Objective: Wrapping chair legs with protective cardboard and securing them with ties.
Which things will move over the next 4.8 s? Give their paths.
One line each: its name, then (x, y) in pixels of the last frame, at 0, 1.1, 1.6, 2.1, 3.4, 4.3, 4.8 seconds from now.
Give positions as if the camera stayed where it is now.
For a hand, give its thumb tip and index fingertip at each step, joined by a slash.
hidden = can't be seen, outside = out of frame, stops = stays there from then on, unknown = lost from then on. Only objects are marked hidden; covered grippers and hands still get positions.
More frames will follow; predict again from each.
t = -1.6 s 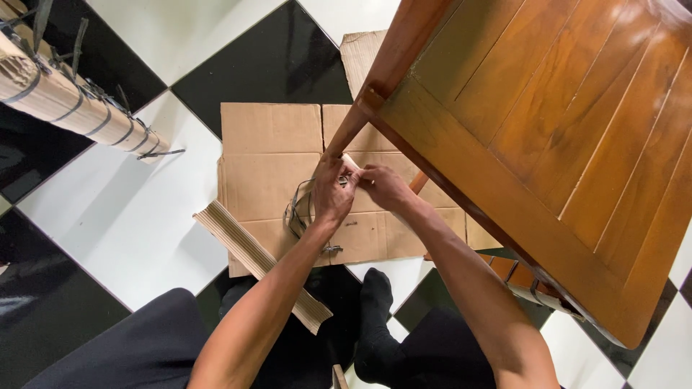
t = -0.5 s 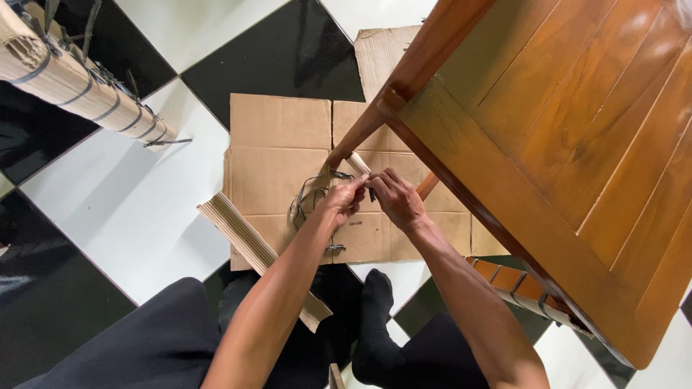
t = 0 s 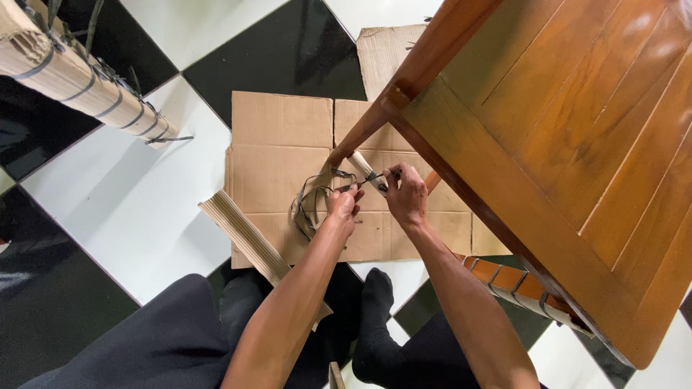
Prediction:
black plastic tie strip: (371, 178) (362, 181) (360, 179) (357, 170) (366, 174) stops
left hand: (355, 184)/(356, 185) (358, 185)/(358, 187) (359, 185)/(358, 189) (366, 165)/(359, 165) (369, 173)/(364, 171) (370, 169)/(368, 170) (363, 170)/(363, 163)
right hand: (386, 170)/(391, 171) (376, 179)/(373, 174) (371, 172)/(370, 167) (369, 176)/(367, 170) (372, 178)/(372, 171) (378, 179)/(380, 174) (380, 176)/(378, 171)

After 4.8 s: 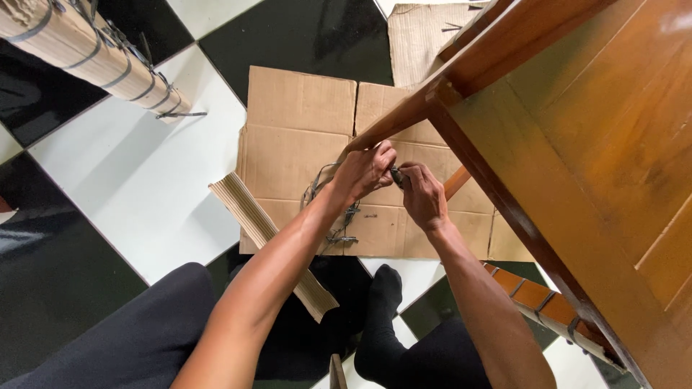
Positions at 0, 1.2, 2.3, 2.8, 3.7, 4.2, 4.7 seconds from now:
black plastic tie strip: (396, 175) (412, 174) stops
black plastic tie strip: hidden (338, 225) (345, 197) (368, 195) (475, 238) (396, 222) (390, 212)
small wooden stool: (336, 375) (336, 375) (336, 375) (336, 375) (336, 375) (359, 382) (333, 377)
left hand: (385, 166)/(386, 159) (277, 284)/(274, 267) (268, 271)/(262, 257) (277, 266)/(273, 253) (388, 254)/(384, 244) (361, 349)/(356, 334) outside/(308, 386)
right hand: (404, 175)/(403, 170) (336, 235)/(347, 220) (347, 200)/(351, 187) (366, 201)/(371, 197) (484, 235)/(480, 241) (424, 209)/(422, 203) (426, 200)/(425, 193)

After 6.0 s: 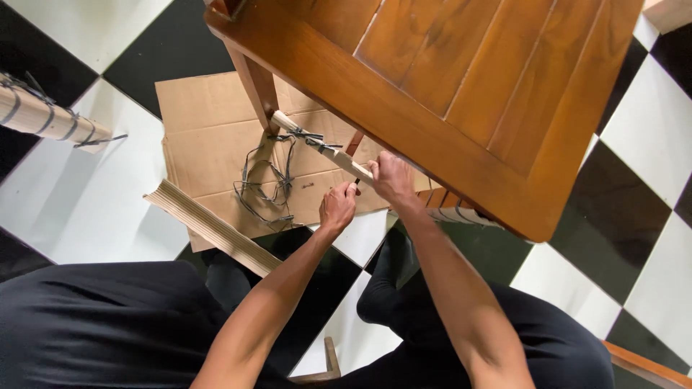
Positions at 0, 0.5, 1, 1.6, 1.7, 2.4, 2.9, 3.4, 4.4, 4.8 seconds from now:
left hand: (354, 184)/(357, 192) (350, 182)/(347, 182) (363, 170)/(358, 172) (364, 160)/(360, 160) (369, 158)/(361, 156) (379, 161)/(378, 154) (375, 162)/(372, 154) (360, 167)/(360, 167) (338, 192)/(334, 186) (339, 189)/(338, 187)
right hand: (369, 165)/(377, 169) (356, 187)/(353, 186) (373, 181)/(369, 182) (348, 184)/(344, 183) (348, 189)/(344, 189) (374, 190)/(372, 187) (387, 190)/(386, 185) (389, 185)/(380, 185) (374, 168)/(373, 170) (367, 160)/(373, 155)

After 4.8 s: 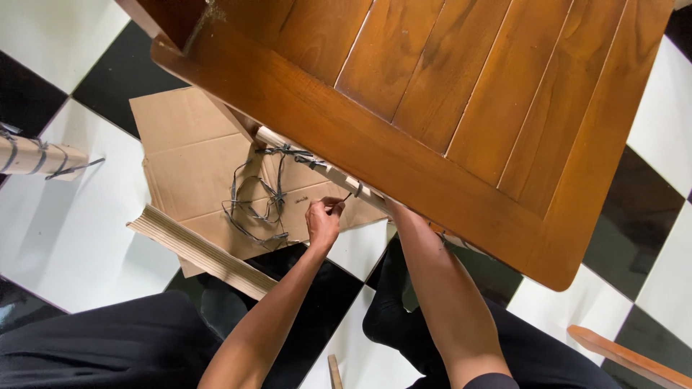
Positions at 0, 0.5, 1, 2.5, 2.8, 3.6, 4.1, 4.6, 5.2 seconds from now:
black plastic tie strip: (353, 192) (351, 199) (344, 178) (358, 182) (356, 183) (362, 179) (361, 180) (359, 180) (355, 183)
left hand: (343, 203)/(341, 201) (348, 206)/(348, 207) (341, 183)/(341, 180) (345, 174)/(353, 174) (354, 182)/(353, 187) (340, 187)/(342, 189) (334, 188)/(335, 189) (333, 188)/(336, 190) (339, 190)/(339, 194)
right hand: (370, 167)/(376, 160) (371, 169)/(377, 165) (351, 171)/(352, 169) (360, 184)/(356, 185) (358, 191)/(361, 189) (380, 172)/(383, 177) (382, 167)/(388, 164) (371, 179)/(375, 178) (366, 179)/(365, 175)

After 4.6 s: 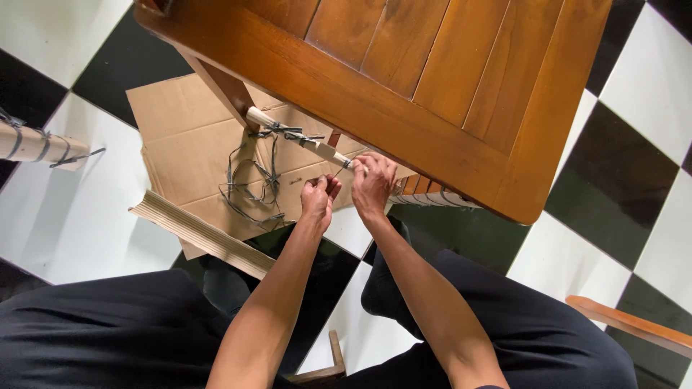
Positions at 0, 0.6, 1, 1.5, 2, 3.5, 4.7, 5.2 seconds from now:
left hand: (322, 175)/(325, 177) (325, 173)/(326, 177) (347, 149)/(342, 149) (345, 164)/(344, 158) (347, 165)/(345, 162) (349, 168)/(344, 167) (342, 182)/(336, 184) outside/(454, 387)
right hand: (356, 161)/(360, 160) (351, 160)/(350, 156) (347, 163)/(345, 159) (350, 155)/(349, 154) (350, 156)/(350, 155) (353, 162)/(354, 161) (355, 152)/(356, 157) (323, 210)/(328, 207)

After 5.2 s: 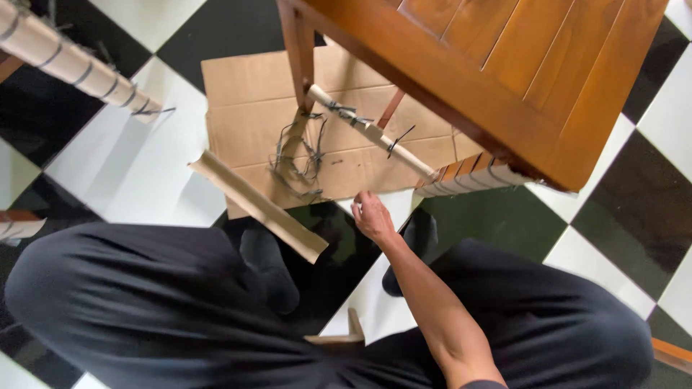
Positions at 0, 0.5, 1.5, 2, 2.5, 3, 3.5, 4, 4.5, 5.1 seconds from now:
black plastic tie strip: (314, 194) (329, 197) (304, 188) (311, 191) (324, 181) (310, 164) (401, 128) (404, 168) (390, 180) (390, 183)
loose bundle of black ties: (299, 157) (299, 157) (299, 157) (301, 162) (304, 155) (298, 155) (283, 164) stops
right hand: (358, 199)/(362, 197) (338, 221)/(341, 213) (310, 206)/(311, 193) (319, 192)/(316, 185) (333, 184)/(331, 178) (321, 189)/(327, 177) (408, 148)/(406, 149) (419, 168)/(421, 173) (392, 173)/(392, 179) (402, 168)/(408, 165)

